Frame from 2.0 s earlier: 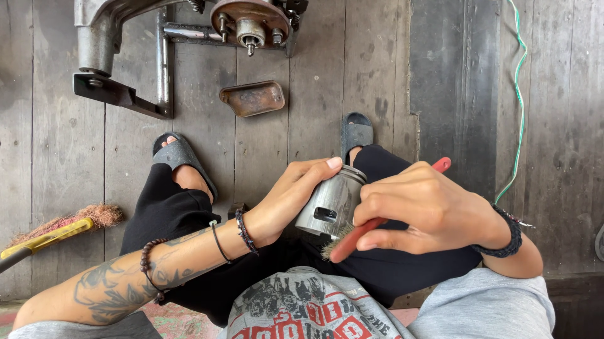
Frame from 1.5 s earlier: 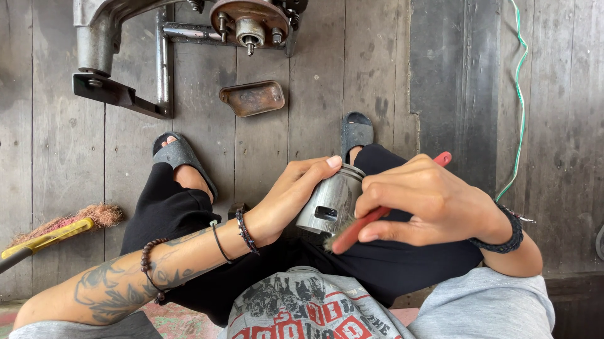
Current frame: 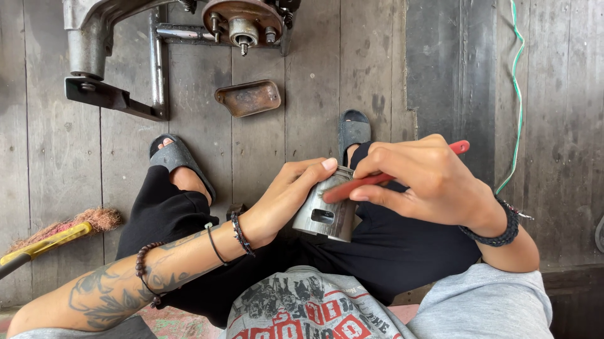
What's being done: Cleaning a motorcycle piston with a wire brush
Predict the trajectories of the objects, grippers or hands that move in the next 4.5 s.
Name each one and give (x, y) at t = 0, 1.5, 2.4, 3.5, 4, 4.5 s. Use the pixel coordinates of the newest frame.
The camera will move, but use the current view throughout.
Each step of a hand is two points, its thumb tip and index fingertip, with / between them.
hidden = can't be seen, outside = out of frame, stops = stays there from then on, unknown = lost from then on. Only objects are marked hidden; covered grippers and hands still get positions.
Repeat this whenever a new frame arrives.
silver metal piston: (327, 204) (327, 202) (327, 201) (329, 193) (328, 187) (328, 194)
red-handled wire brush: (387, 176) (387, 183) (390, 174) (398, 171) (396, 161) (396, 162)
left hand: (332, 161)/(327, 191) (334, 162)/(323, 191) (335, 162)/(351, 175) (328, 152)/(347, 167) (324, 146)/(340, 166) (330, 153)/(348, 165)
right hand: (353, 192)/(365, 178) (356, 204)/(363, 190) (356, 189)/(367, 175) (364, 185)/(373, 171) (365, 172)/(372, 165) (366, 174)/(372, 166)

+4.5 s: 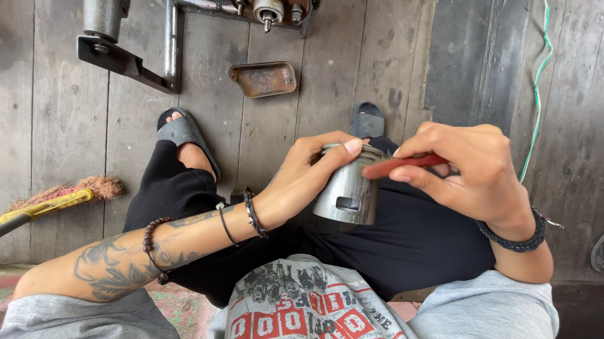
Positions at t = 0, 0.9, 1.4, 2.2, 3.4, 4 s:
silver metal piston: (349, 186) (348, 189) (354, 189) (352, 190) (342, 204) (350, 213)
red-handled wire brush: (429, 160) (410, 201) (431, 158) (411, 166) (427, 149) (436, 149)
left hand: (358, 144)/(372, 157) (361, 147)/(374, 165) (362, 148)/(377, 162) (359, 148)/(362, 177) (368, 168)/(367, 184) (367, 172)/(384, 178)
right hand: (396, 169)/(402, 162) (379, 236)/(395, 204) (402, 175)/(405, 158) (393, 201)/(398, 180) (392, 194)/(415, 172) (429, 172)/(408, 143)

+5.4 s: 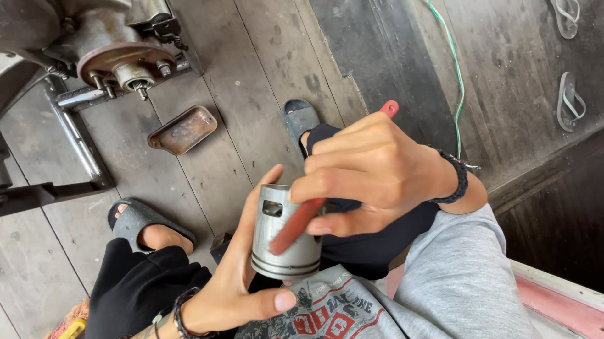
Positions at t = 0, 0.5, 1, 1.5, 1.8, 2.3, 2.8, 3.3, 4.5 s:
silver metal piston: (286, 232) (262, 228) (257, 218) (254, 209) (258, 213) (259, 222) (262, 229) (229, 238) (227, 249)
red-handled wire brush: (326, 186) (316, 191) (314, 179) (307, 189) (310, 186) (309, 195) (298, 190) (275, 205) (252, 197)
left hand: (292, 293)/(276, 168) (294, 276)/(239, 179) (292, 259)/(233, 168) (290, 250)/(230, 163) (292, 252)/(234, 162) (294, 266)/(240, 177) (293, 265)/(239, 191) (259, 266)/(208, 204) (261, 272)/(203, 222)
right hand: (311, 227)/(297, 193) (304, 211)/(305, 184) (299, 195)/(302, 174) (291, 208)/(296, 186) (295, 204)/(296, 185) (302, 216)/(292, 194) (272, 207)/(265, 193) (262, 220)/(249, 207) (243, 215)/(237, 207)

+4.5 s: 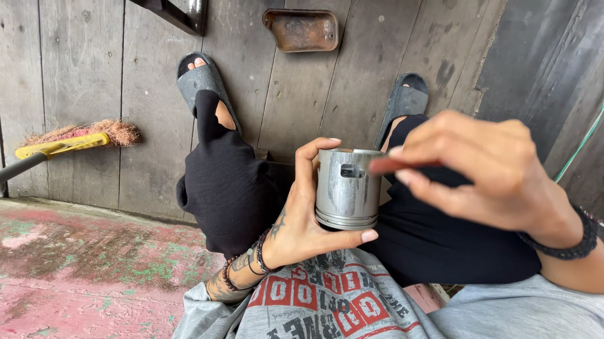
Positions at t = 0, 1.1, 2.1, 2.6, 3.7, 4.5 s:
silver metal piston: (348, 188) (351, 189) (354, 189) (355, 183) stops
red-handled wire brush: (429, 161) (414, 207) (421, 200) (428, 213) (427, 180) (430, 202)
left hand: (374, 234)/(336, 144) (375, 234)/(340, 145) (374, 227)/(346, 146) (377, 213)/(349, 142) (367, 207)/(350, 146) (376, 202)/(349, 144)
right hand: (399, 170)/(401, 158) (393, 220)/(393, 206) (395, 214)/(392, 198) (385, 224)/(384, 213) (396, 187)/(393, 173) (392, 215)/(383, 199)

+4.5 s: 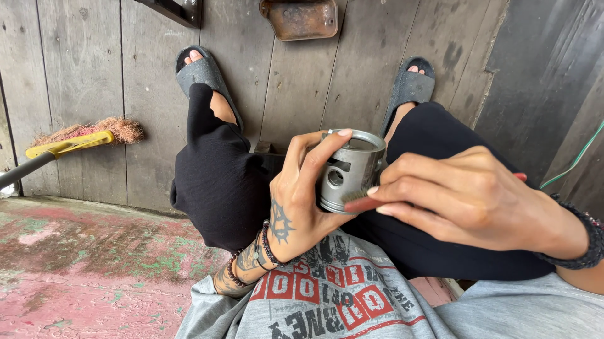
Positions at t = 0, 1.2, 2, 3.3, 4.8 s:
silver metal piston: (352, 172) (352, 177) (343, 176) (346, 184) (336, 188)
red-handled wire brush: (427, 193) (419, 186) (429, 179) (429, 136) (410, 196)
left hand: (372, 194)/(342, 134) (372, 203)/(345, 137) (373, 217)/(323, 129) (367, 235)/(339, 134) (363, 243)/(333, 129)
right hand: (387, 207)/(378, 191) (385, 198)/(382, 181) (391, 199)/(384, 183) (402, 161)/(392, 157) (386, 213)/(374, 190)

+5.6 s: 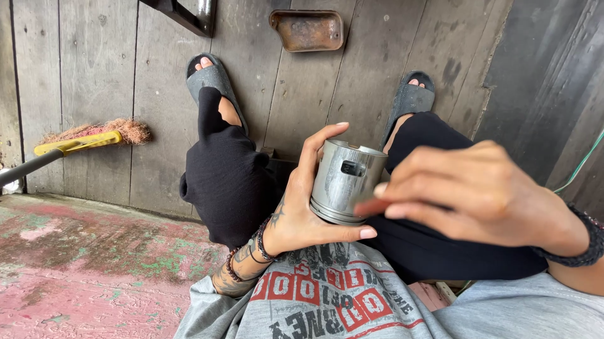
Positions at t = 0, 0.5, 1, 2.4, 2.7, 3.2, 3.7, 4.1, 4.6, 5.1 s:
silver metal piston: (347, 182) (348, 181) (349, 176) (357, 173) (357, 175) (359, 172) (359, 173) (356, 177) (347, 177) (345, 175)
red-handled wire brush: (420, 196) (414, 205) (422, 183) (417, 201) (423, 187) (418, 202) (426, 200) (441, 166) (463, 152) (438, 167)
left hand: (373, 235)/(342, 127) (376, 231)/(343, 127) (375, 227)/(332, 123) (377, 197)/(350, 131) (382, 202)/(353, 132) (377, 194)/(354, 133) (379, 195)/(352, 133) (382, 221)/(348, 135) (372, 224)/(339, 127) (361, 221)/(339, 123)
right hand: (390, 216)/(386, 194) (388, 223)/(379, 203) (394, 196)/(389, 180) (386, 216)/(375, 191) (388, 196)/(365, 186) (384, 212)/(376, 197) (383, 210)/(373, 198) (400, 172)/(399, 157) (427, 157)/(423, 138) (418, 173)/(403, 160)

